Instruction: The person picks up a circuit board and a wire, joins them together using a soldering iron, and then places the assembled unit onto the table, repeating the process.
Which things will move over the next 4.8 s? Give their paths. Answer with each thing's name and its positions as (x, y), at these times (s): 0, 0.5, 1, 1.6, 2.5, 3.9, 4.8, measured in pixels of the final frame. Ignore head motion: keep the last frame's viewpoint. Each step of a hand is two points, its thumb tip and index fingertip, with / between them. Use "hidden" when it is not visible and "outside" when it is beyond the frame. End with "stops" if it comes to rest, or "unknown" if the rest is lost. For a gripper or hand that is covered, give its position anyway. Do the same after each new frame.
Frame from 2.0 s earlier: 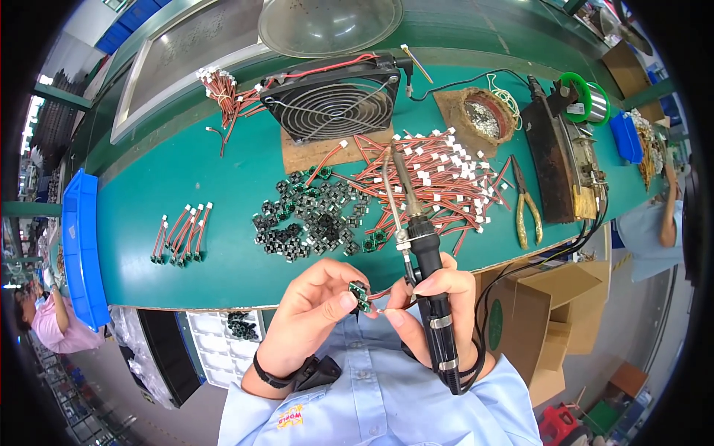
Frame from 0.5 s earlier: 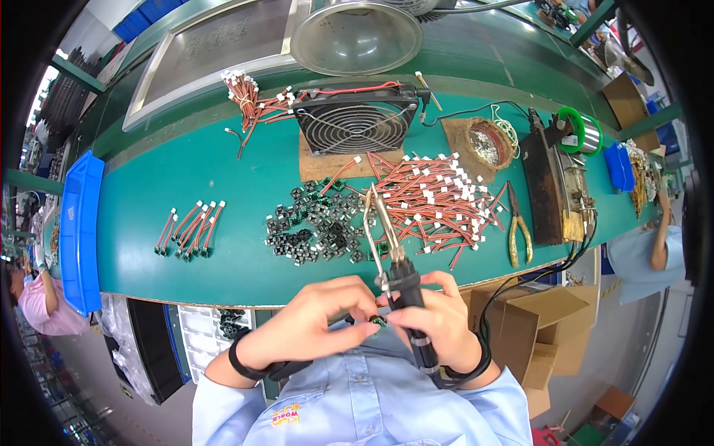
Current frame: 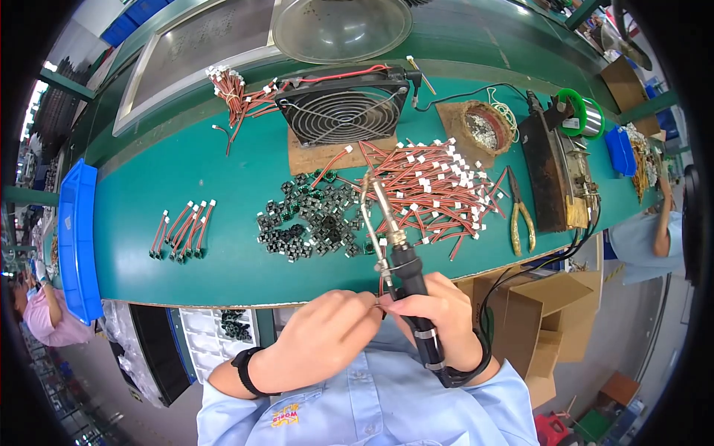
black soldering iron with solder feed tube: (408, 271) (399, 253) (380, 260) stops
small green circuit board: (360, 308) (344, 298) (339, 305) stops
red and black wire with white connector: (382, 284) (367, 290) (358, 299) stops
left hand: (360, 327)/(369, 311) (331, 294)/(345, 287) (325, 296)/(346, 297) (325, 302)/(342, 298) (327, 300)/(343, 297) (330, 300)/(342, 298) (335, 301)/(344, 303)
right hand: (393, 312)/(398, 301) (371, 310)/(394, 285) (355, 326)/(383, 298) stops

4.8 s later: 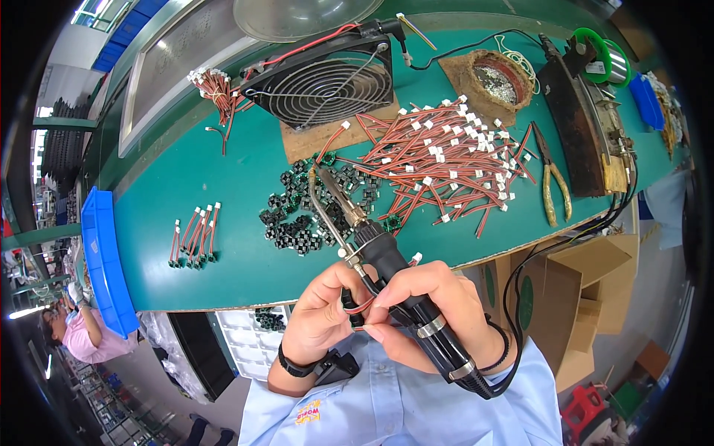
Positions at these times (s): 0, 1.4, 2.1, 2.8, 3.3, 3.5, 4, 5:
black soldering iron with solder feed tube: (382, 252) (376, 256) (414, 233) (449, 321) (439, 320) (437, 321) (440, 320) hidden
small green circuit board: (351, 309) (352, 311) (357, 300) (319, 256) (324, 257) (326, 258) (325, 259) (321, 263)
red and black wire with white connector: (369, 302) (368, 308) (383, 290) (365, 233) stops
left hand: (340, 301)/(356, 299) (340, 305)/(353, 300) (347, 300)/(352, 292) (329, 259)/(323, 256) (336, 261)/(325, 257) (337, 262)/(325, 258) (339, 263)/(327, 258) (332, 266)/(323, 261)
right hand: (369, 328)/(388, 297) (375, 327)/(384, 303) (390, 308)/(407, 277) (439, 359)/(456, 325) (430, 357)/(439, 328) (432, 362)/(444, 323) (431, 353)/(439, 329) unknown

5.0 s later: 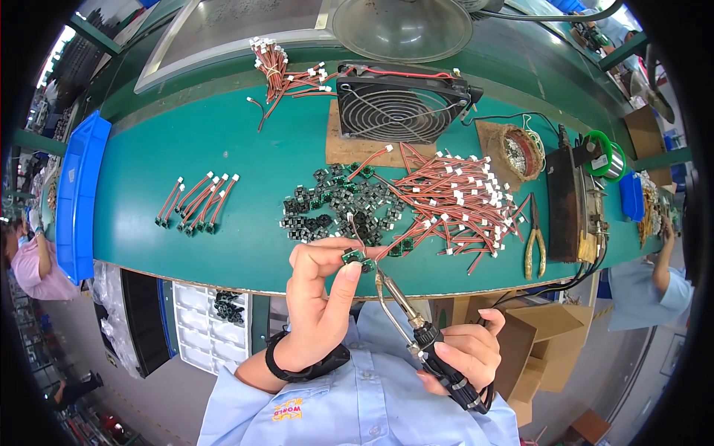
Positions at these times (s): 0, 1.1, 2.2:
black soldering iron with solder feed tube: hidden (490, 234) (439, 279)
small green circuit board: (358, 260) (207, 233) (209, 227)
red and black wire with white connector: (398, 241) (236, 216) (231, 207)
left hand: (355, 267)/(346, 261) (202, 231)/(198, 229) (389, 290)/(385, 282)

